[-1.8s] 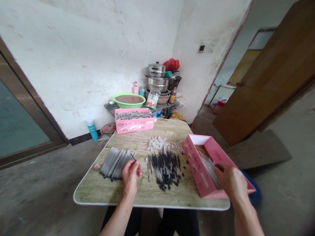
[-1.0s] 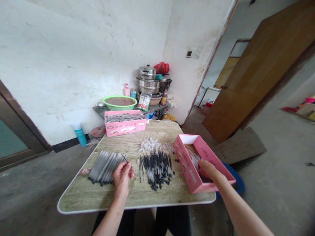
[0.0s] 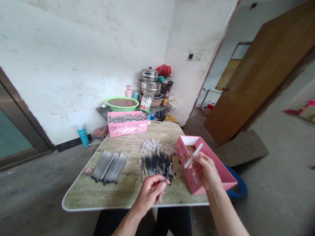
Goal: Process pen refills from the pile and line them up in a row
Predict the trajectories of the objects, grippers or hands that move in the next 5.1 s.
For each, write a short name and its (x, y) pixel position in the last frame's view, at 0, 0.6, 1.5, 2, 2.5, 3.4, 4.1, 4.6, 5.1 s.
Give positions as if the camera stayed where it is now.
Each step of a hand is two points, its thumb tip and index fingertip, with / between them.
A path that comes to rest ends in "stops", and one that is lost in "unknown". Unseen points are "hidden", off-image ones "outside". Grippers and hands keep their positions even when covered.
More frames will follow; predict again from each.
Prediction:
translucent pen barrel: (193, 155) (183, 160) (159, 179) (149, 186) (149, 180) (153, 175) (152, 174) stops
right hand: (194, 156)/(195, 160) (183, 159)/(183, 163) (159, 178)/(160, 182) (163, 178)/(162, 183) (177, 174)/(175, 177) (165, 186)/(167, 185) (165, 186)/(165, 184) (167, 182)/(165, 192) (167, 181)/(164, 190)

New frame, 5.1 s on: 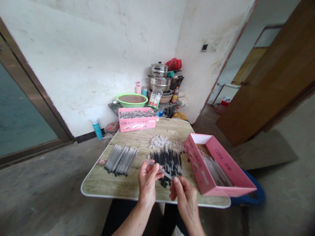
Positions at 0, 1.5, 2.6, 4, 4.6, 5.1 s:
translucent pen barrel: (160, 170) (160, 169) (146, 165) (164, 173) (164, 173) (161, 171)
left hand: (158, 165)/(155, 163) (158, 163)/(156, 161) (148, 158)/(148, 156) (164, 174)/(168, 171) (166, 173)/(168, 179) (162, 171)/(164, 177)
right hand: (176, 179)/(173, 188) (174, 178)/(172, 187) (165, 143)/(168, 141) (172, 159)/(173, 160) (170, 163)/(172, 169) (169, 165)/(168, 163)

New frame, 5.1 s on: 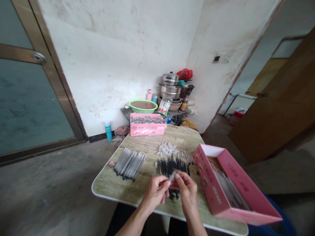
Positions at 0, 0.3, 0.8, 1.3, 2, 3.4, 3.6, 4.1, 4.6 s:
translucent pen barrel: (169, 181) (130, 161) hidden hidden hidden hidden hidden hidden hidden
black ink pen refill: hidden hidden hidden hidden hidden (175, 185) (165, 188) (156, 173) (155, 168)
left hand: (171, 181)/(172, 187) (138, 160)/(138, 158) (127, 158)/(128, 156) (156, 170)/(160, 167) (156, 170)/(160, 167) (162, 175)/(164, 173) (168, 183)/(170, 178) (158, 170)/(158, 166) (156, 168)/(156, 164)
right hand: (178, 176)/(177, 173) (185, 182)/(185, 178) (186, 183)/(185, 179) (194, 179)/(191, 178) (187, 165)/(191, 164) (177, 169)/(177, 174) (170, 172)/(170, 177) (185, 169)/(184, 171) (163, 179)/(163, 187)

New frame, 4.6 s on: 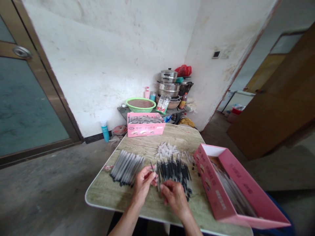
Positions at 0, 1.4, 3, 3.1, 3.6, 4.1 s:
black ink pen refill: (154, 172) (158, 161) (159, 172) (158, 172) (176, 190) (175, 192)
translucent pen barrel: hidden hidden hidden (217, 163) (203, 168) (197, 170)
left hand: (156, 172)/(155, 168) (157, 160)/(159, 153) (162, 175)/(163, 173) (162, 175)/(163, 172) (176, 192)/(180, 191) (175, 194)/(179, 193)
right hand: (163, 184)/(163, 193) (194, 194)/(192, 197) unknown

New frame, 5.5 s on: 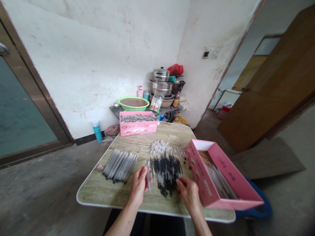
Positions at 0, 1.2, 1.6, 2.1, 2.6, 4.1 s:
small black pen end plug: hidden (170, 188) (165, 192) (163, 189) (163, 186) (165, 186)
right hand: (176, 179)/(175, 185) (171, 190)/(170, 183) (167, 195)/(169, 188) (163, 193)/(165, 195) (164, 191)/(166, 192) (170, 185)/(167, 187)

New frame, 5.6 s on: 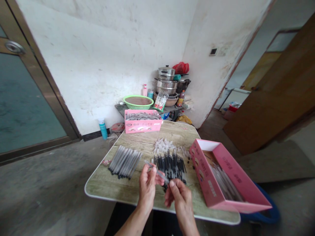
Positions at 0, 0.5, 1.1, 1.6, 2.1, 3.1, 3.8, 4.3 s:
translucent pen barrel: (157, 172) (157, 172) (158, 172) (150, 173) (151, 170) (169, 180) (169, 182) (168, 183)
clear pen cap: hidden hidden hidden hidden hidden (176, 171) (174, 174) (172, 177)
left hand: (156, 167)/(156, 168) (155, 167)/(155, 167) (155, 167)/(156, 166) (153, 165)/(155, 168) (154, 165)/(156, 170) (167, 181)/(171, 184) (168, 182)/(172, 187) (167, 182)/(168, 194)
right hand: (172, 181)/(170, 191) (169, 182)/(169, 192) (170, 180)/(165, 192) (177, 154)/(177, 157) (175, 143)/(176, 144) (180, 167)/(178, 171) (177, 169)/(175, 174) (174, 170)/(173, 179)

